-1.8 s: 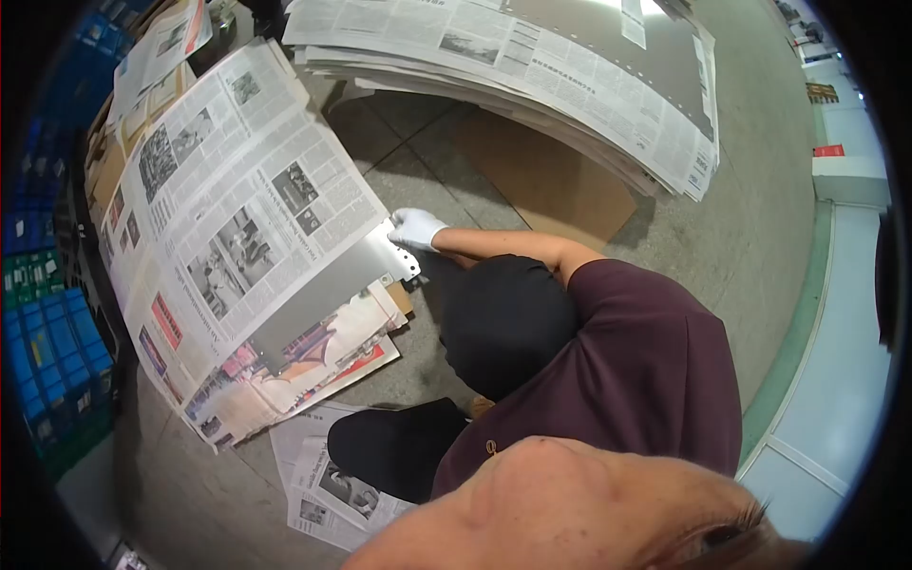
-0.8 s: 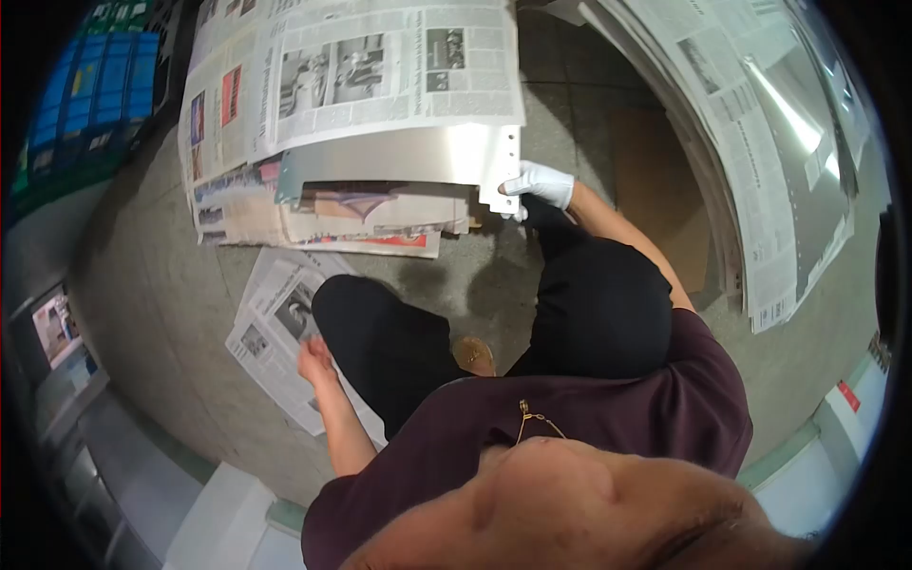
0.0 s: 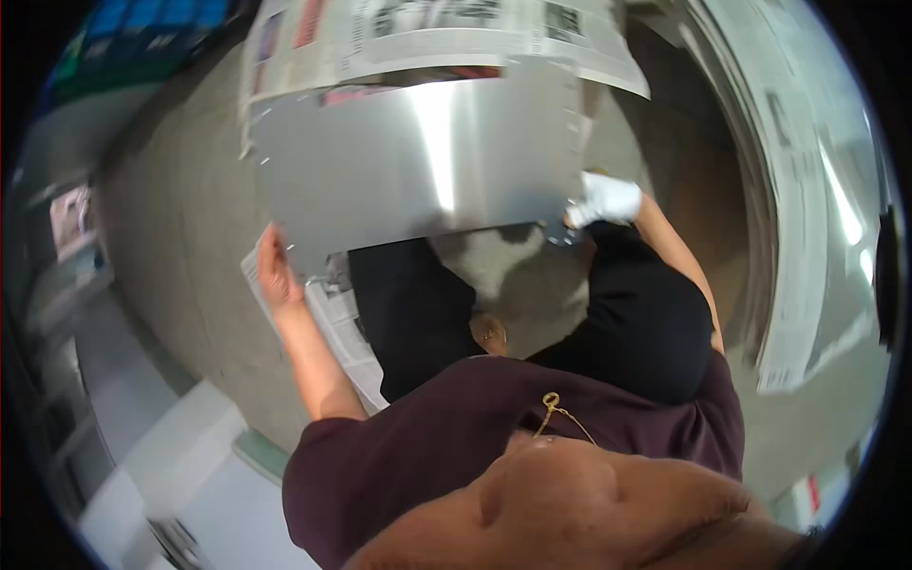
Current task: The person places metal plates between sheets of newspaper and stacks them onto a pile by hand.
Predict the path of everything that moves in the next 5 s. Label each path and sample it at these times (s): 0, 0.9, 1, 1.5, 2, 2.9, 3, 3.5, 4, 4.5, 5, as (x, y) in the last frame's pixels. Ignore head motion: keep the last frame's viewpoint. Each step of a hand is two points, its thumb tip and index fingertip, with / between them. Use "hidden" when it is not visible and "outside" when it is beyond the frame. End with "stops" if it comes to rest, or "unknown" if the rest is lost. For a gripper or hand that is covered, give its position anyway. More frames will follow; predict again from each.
perforated silver metal plate: (423, 160) (426, 140) (425, 137) (422, 127) (400, 125) (436, 57) (408, 88) (386, 92) (419, 103) (426, 123) (421, 127)
left hand: (260, 247)/(268, 227) (282, 216)/(286, 198) (281, 214)/(286, 195) (286, 210)/(289, 192) (288, 196)/(291, 178) (261, 157)/(249, 147) (246, 164)/(280, 110) (354, 133)/(352, 104) (371, 137)/(369, 117) (371, 135)/(372, 111) (370, 144)/(375, 132)
right hand: (565, 228)/(545, 210) (586, 179)/(548, 157) (588, 177)/(551, 155) (582, 170)/(553, 152) (576, 166)/(547, 153) (559, 148)/(547, 136) (543, 131)/(524, 101) (560, 135)/(540, 89) (581, 142)/(563, 105) (579, 144)/(565, 114) (568, 155)/(552, 145)

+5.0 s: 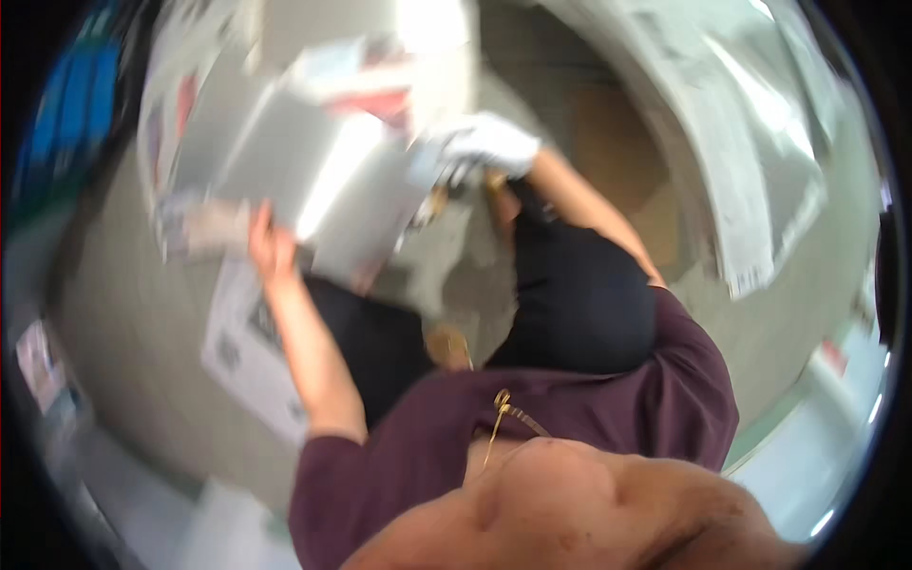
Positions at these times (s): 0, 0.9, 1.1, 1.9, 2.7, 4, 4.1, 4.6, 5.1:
perforated silver metal plate: (306, 174) outside outside (725, 4) outside hidden hidden hidden hidden
newspaper sheet with large red picture: (356, 107) (356, 107) (356, 107) (356, 107) (356, 107) (302, 172) (300, 166) (377, 158) (372, 145)
stack of newspapers layered with plates: (314, 71) (314, 71) (314, 71) (314, 71) (314, 71) (298, 107) (301, 97) (346, 85) (351, 75)
left hand: (268, 206)/(270, 192) (282, 201)/(297, 166) (284, 198)/(299, 166) (266, 209)/(278, 179) (362, 329)/(340, 320) (282, 224)/(298, 224) (274, 224)/(290, 222) (317, 207)/(340, 192) (313, 207)/(336, 193)
right hand: (451, 150)/(434, 146) (691, 12)/outside outside (687, 10)/(687, 15) (697, 6)/(696, 4) (467, 112)/(457, 117) (456, 106)/(444, 110) (463, 112)/(450, 118) (471, 118)/(450, 119)

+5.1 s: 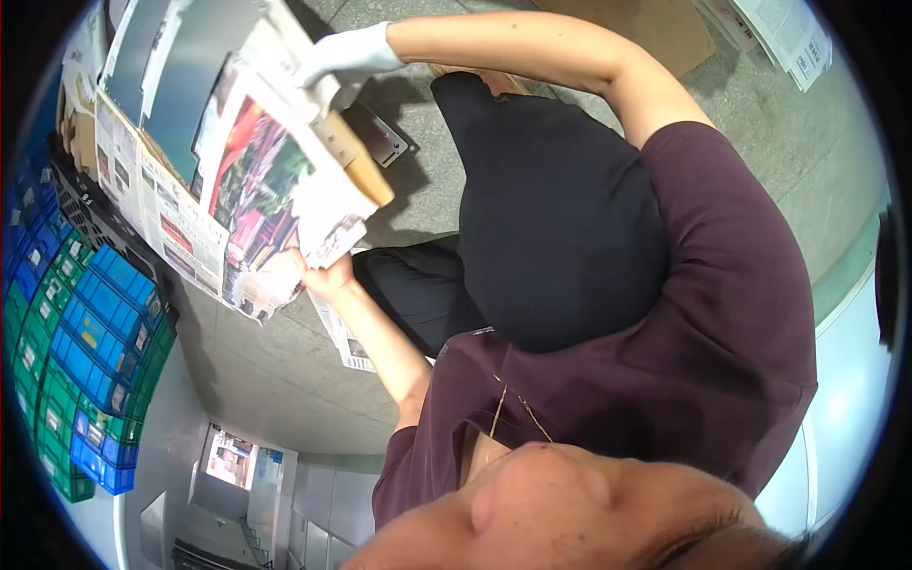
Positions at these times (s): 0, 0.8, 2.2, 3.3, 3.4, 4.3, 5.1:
perforated silver metal plate: (192, 71) (181, 67) (167, 78) (165, 106) (165, 106) (167, 90) (173, 91)
newspaper sheet with large red picture: (256, 192) (265, 195) (263, 193) (261, 218) stops
left hand: (289, 249)/(301, 219) (296, 242)/(306, 216) (299, 235)/(308, 211) (209, 208)/(189, 213) (207, 213)/(188, 223) (182, 159)/(155, 192) (203, 171)/(170, 204)
right hand: (295, 86)/(296, 95) (265, 113)/(269, 125) (277, 96)/(293, 110) (388, 51)/(382, 62) (391, 49)/(383, 59) (389, 54)/(381, 63) outside

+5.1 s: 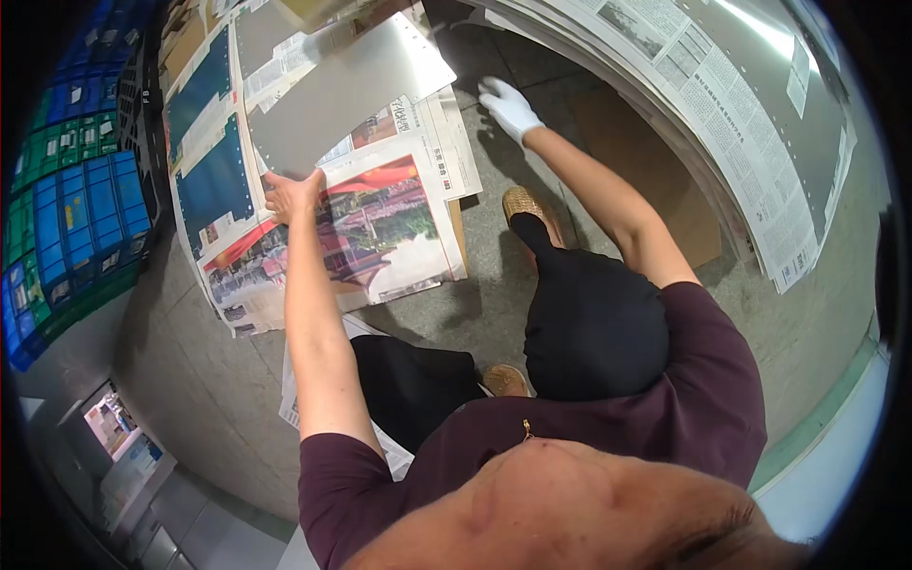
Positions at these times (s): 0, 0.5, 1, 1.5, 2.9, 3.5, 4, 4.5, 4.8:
perforated silver metal plate: (349, 93) (346, 91) (353, 107) (329, 127) (335, 236) (339, 215) (345, 218) (338, 220) (344, 215)
left hand: (319, 175)/(268, 176) (305, 181)/(268, 195) (273, 201)/(263, 190) (246, 226)/(235, 210) (275, 272)/(256, 255) (269, 254)/(253, 241) (275, 254)/(261, 239) (272, 260)/(258, 245) (272, 260)/(276, 244)
right hand: (483, 90)/(482, 80) (438, 66)/(438, 75) (490, 117)/(476, 113) (482, 146)/(469, 137) (455, 184)/(443, 151) (474, 187)/(461, 148) (479, 182)/(461, 158) (472, 181)/(456, 165) (472, 208)/(460, 199)

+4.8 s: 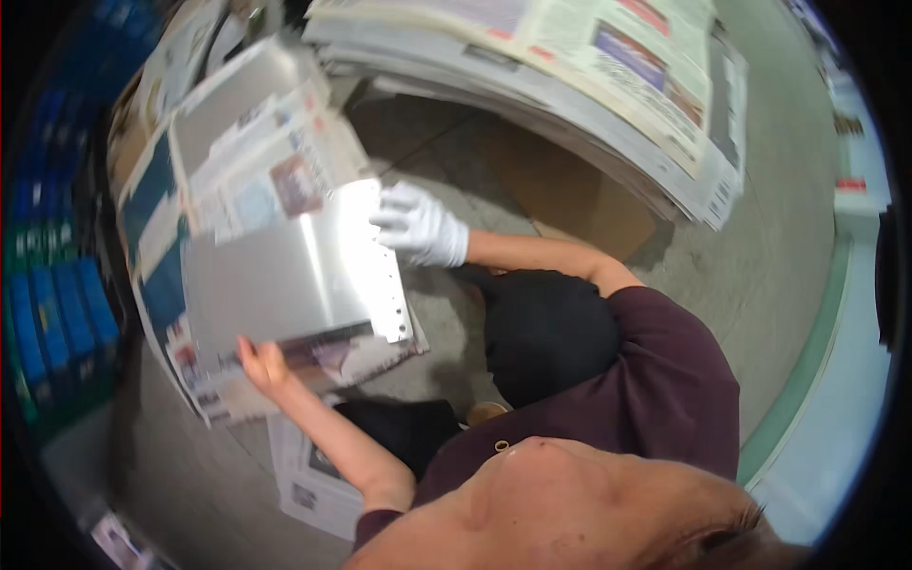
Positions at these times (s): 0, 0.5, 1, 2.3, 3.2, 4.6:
perforated silver metal plate: (292, 278) (237, 204) (357, 98) (360, 103) (810, 306) (842, 394)
newspaper sheet with large red picture: (314, 363) (314, 363) (314, 363) (276, 356) outside (850, 172)
left hand: (237, 339)/(239, 324) (210, 323)/(163, 252) (285, 420)/(274, 430) (283, 398)/(281, 398) (350, 448)/(278, 277) unknown
right hand: (397, 245)/(384, 238) (395, 244)/(371, 227) (448, 181)/(437, 179) (447, 167)/(437, 168) (773, 392)/(770, 352) (819, 422)/(826, 404)

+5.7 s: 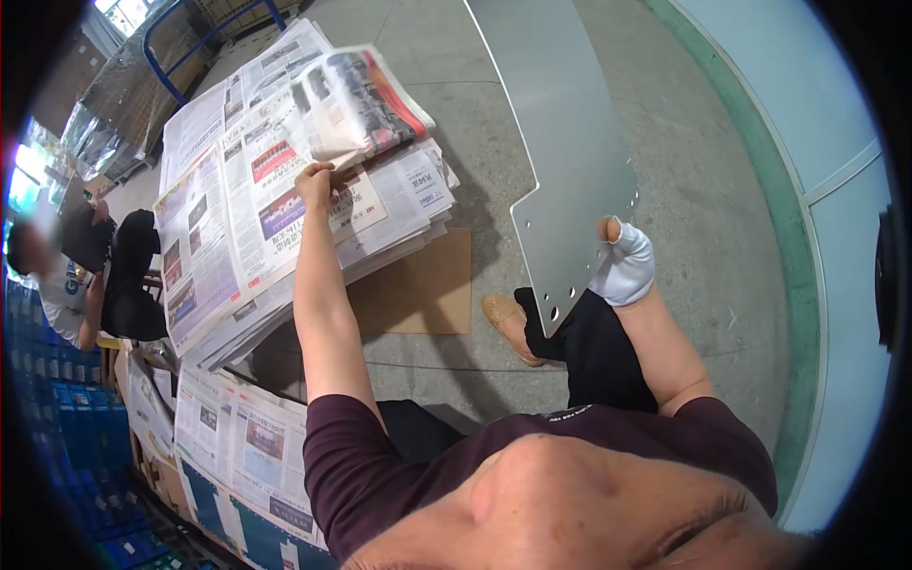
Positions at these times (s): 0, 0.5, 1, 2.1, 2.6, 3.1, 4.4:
perforated silver metal plate: (563, 135) (493, 136) (359, 92) (243, 188) (247, 198) (239, 207) (209, 297)
newspaper sheet with large red picture: (359, 107) (353, 123) (321, 144) stops
left hand: (326, 174)/(332, 165) (323, 182)/(329, 176) (399, 378)/(402, 375) (379, 431)/(373, 424) (378, 440)/(370, 433) (375, 436)/(367, 428) (372, 402)/(363, 392)
right hand: (618, 226)/(575, 198) (573, 206)/(544, 195) (419, 129)/(412, 129) (258, 207)/(256, 208) (264, 215)/(259, 220) (264, 224)/(261, 242) (429, 468)/(417, 459)

